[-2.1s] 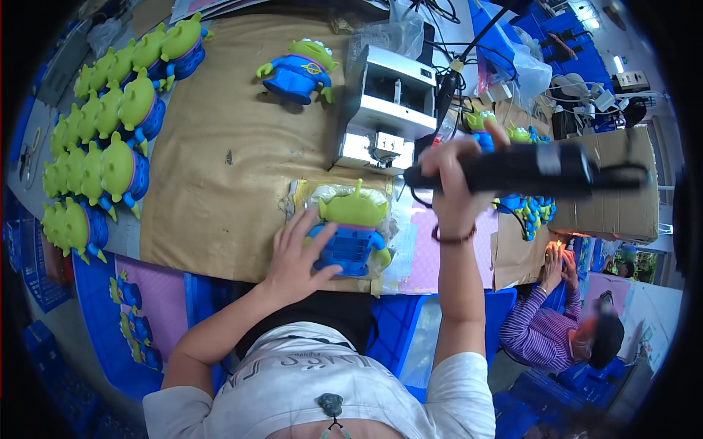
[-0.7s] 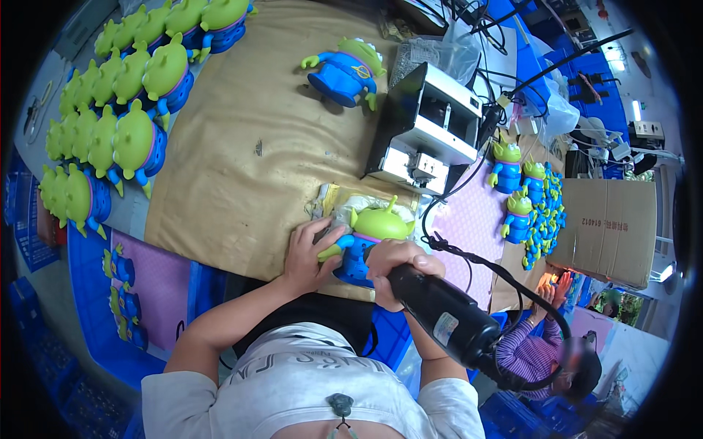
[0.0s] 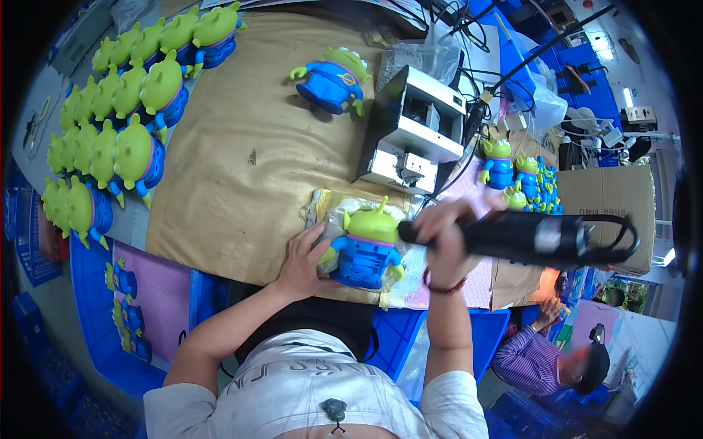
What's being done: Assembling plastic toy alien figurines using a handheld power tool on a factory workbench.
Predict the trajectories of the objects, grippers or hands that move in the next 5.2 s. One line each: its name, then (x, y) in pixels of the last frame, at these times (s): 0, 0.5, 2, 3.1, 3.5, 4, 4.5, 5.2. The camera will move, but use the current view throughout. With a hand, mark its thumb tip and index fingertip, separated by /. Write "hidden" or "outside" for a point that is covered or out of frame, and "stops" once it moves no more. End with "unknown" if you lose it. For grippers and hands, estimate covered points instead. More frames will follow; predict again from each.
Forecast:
black electric screwdriver: (505, 237) (505, 166) (474, 336) (497, 135) (518, 221) (489, 337) (526, 215) (485, 289)
left hand: (339, 280)/(328, 240) (336, 278)/(329, 244) (343, 283)/(352, 242) (337, 280)/(346, 235) (338, 278)/(345, 236) (364, 294)/(359, 287) (338, 273)/(338, 266) (418, 139)/(431, 119)
right hand: (430, 222)/(479, 188) (457, 171)/(485, 140) (411, 318)/(471, 295) (450, 137)/(477, 112) (446, 222)/(490, 173) (405, 327)/(475, 287) (465, 191)/(508, 169) (398, 290)/(453, 235)

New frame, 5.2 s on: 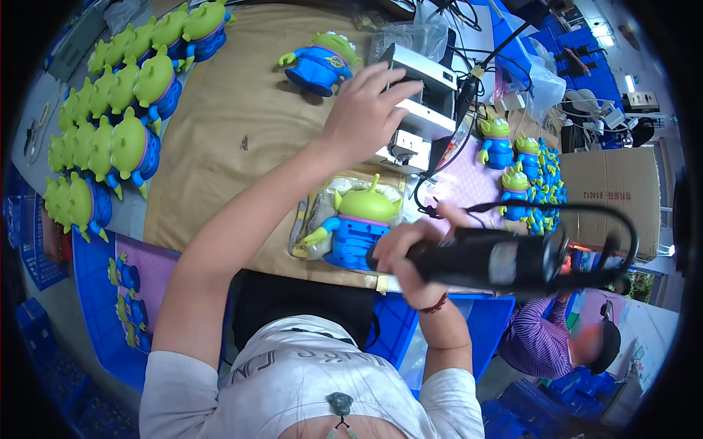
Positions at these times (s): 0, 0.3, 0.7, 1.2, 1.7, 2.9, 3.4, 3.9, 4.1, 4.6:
black electric screwdriver: (478, 260) (430, 319) (389, 346) (521, 314) (509, 260) (493, 337) (467, 346) (501, 325) (525, 308) (495, 114)
green and blue alien figurine: (361, 227) (361, 227) (361, 227) (347, 243) (101, 242) (106, 214) stops
green and blue alien figurine: (500, 254) (500, 254) (500, 254) (500, 254) (500, 254) (500, 254) (493, 248) (479, 202) (375, 196) (356, 234)
left hand: (402, 111)/(414, 90) (332, 197)/(333, 184) (326, 232)/(322, 225) (323, 245)/(311, 234) (121, 252)/(106, 254) (493, 127)/(522, 103) (499, 272)/(504, 272) (481, 242)/(495, 202) (395, 234)/(379, 209) (331, 270)/(350, 272)
right hand: (384, 264)/(437, 202) (352, 292)/(404, 252) (333, 312)/(357, 307) (466, 311)/(518, 266) (495, 259)/(515, 225) (464, 326)/(497, 308) (435, 336)/(473, 319) (471, 320)/(503, 298) (488, 296)/(528, 274) (438, 114)/(471, 84)

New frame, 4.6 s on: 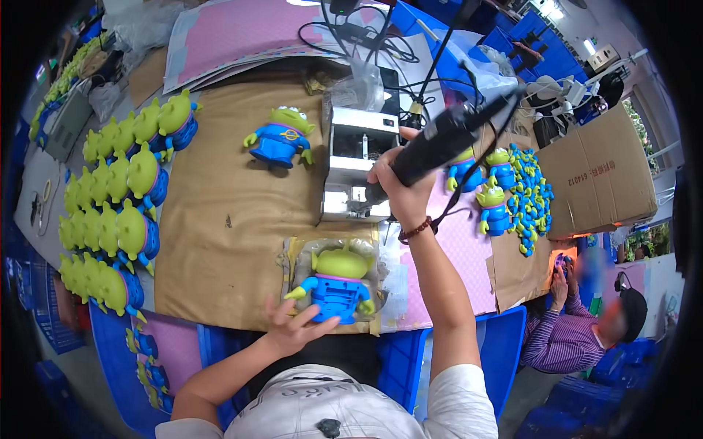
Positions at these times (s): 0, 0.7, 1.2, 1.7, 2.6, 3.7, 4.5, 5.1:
black electric screwdriver: (428, 149) (454, 271) (422, 304) (413, 308) (433, 193) (366, 315) (424, 162) (444, 269)
left hand: (323, 320)/(335, 320) (345, 307)/(364, 288) (348, 300)/(361, 286) (347, 302)/(361, 284) (316, 294)/(301, 265) (320, 305)/(308, 273) (324, 315)/(310, 279) (339, 315)/(326, 286)
right hand: (376, 166)/(400, 129) (381, 281)/(416, 223) (358, 295)/(385, 264) (354, 296)/(372, 273) (364, 218)/(395, 161) (319, 303)/(332, 278) (373, 170)/(399, 135) (376, 284)/(412, 219)

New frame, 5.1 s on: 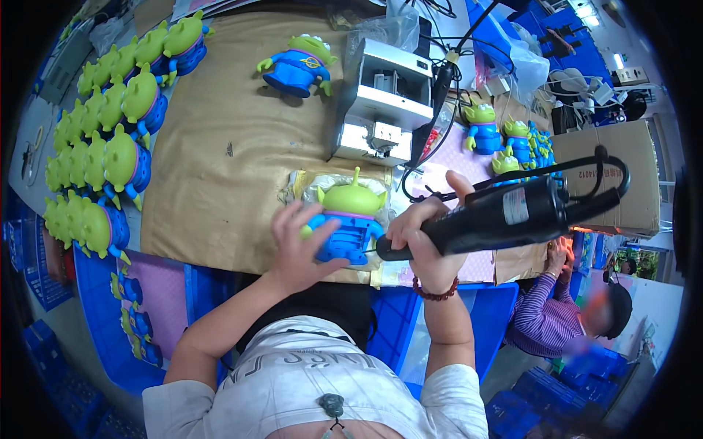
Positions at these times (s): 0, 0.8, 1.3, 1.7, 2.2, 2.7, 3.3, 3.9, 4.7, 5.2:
black electric screwdriver: (483, 223) (474, 307) (521, 255) (453, 82) (477, 266) (426, 333) (502, 151) (483, 195) (392, 327) (555, 283)
green and blue alien figurine: (348, 223) (348, 223) (348, 223) (348, 223) (348, 223) (348, 223) (348, 223) (348, 223) (348, 223) (294, 215)
left hand: (344, 263)/(335, 228) (352, 279)/(360, 249) (346, 249)/(350, 243) (349, 148)/(352, 143) (375, 149)/(381, 107) (325, 268)/(308, 217) (325, 260)/(312, 223) (326, 261)/(313, 222) (315, 252)/(309, 225) (272, 244)/(261, 229)
right hand: (404, 229)/(455, 161) (406, 299)/(472, 255) (453, 228)/(513, 191) (411, 94)/(431, 68) (404, 262)/(457, 211) (366, 300)/(412, 288) (435, 137)/(476, 105) (393, 209)/(442, 140) (328, 294)/(351, 282) (523, 267)/(563, 225)

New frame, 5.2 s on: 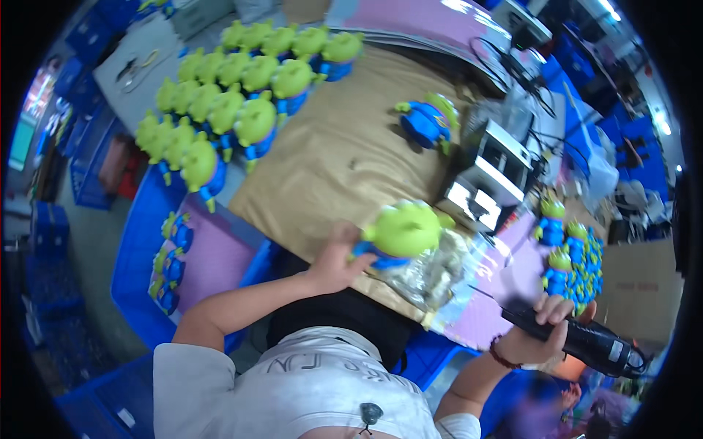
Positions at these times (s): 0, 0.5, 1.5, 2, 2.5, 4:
black electric screwdriver: (577, 338) (541, 322) (485, 355) (510, 342) (554, 203) (507, 310)
green and blue alien figurine: (398, 236) (225, 188) (240, 179) stops
green and blue alien figurine with chest emblem: (427, 121) (427, 121) (434, 118) (398, 129) (429, 262) (426, 263)
left hand: (366, 253)/(360, 238) (223, 209)/(205, 201) (422, 140)/(421, 98) (388, 149)/(390, 139) (414, 273)/(423, 275) (418, 286)/(440, 281)
right hand: (557, 321)/(591, 296) (513, 310)/(533, 297) (447, 342)/(477, 328) (483, 330)/(518, 317) (517, 190)/(544, 174) (459, 279)/(498, 261)

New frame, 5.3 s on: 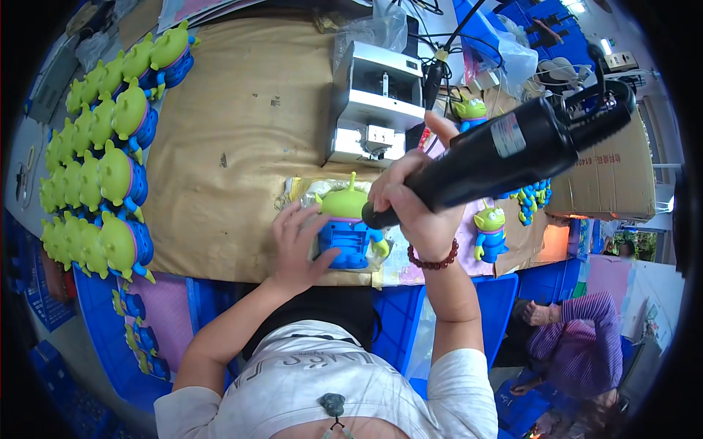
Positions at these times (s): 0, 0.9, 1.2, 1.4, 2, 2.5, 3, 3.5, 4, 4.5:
black electric screwdriver: (483, 160) (522, 178) (470, 96) (448, 83) (487, 140) (491, 198) (429, 218) (328, 290) (326, 279) (494, 143)
left hand: (337, 247)/(327, 217) (332, 194)/(337, 186) (364, 97)/(374, 85) (373, 99)/(382, 71) (313, 237)/(299, 202) (344, 232)/(345, 224) (320, 245)/(304, 205) (311, 252)/(311, 232) (320, 259)/(315, 239) (327, 263)/(313, 227)
right hand: (387, 190)/(428, 110) (427, 160)/(465, 117) (404, 99)/(433, 67) (401, 92)/(425, 65) (409, 149)/(449, 93) (391, 203)/(447, 125) (341, 229)/(373, 162) (313, 267)/(316, 220) (316, 270)/(319, 225) (411, 136)/(439, 108)

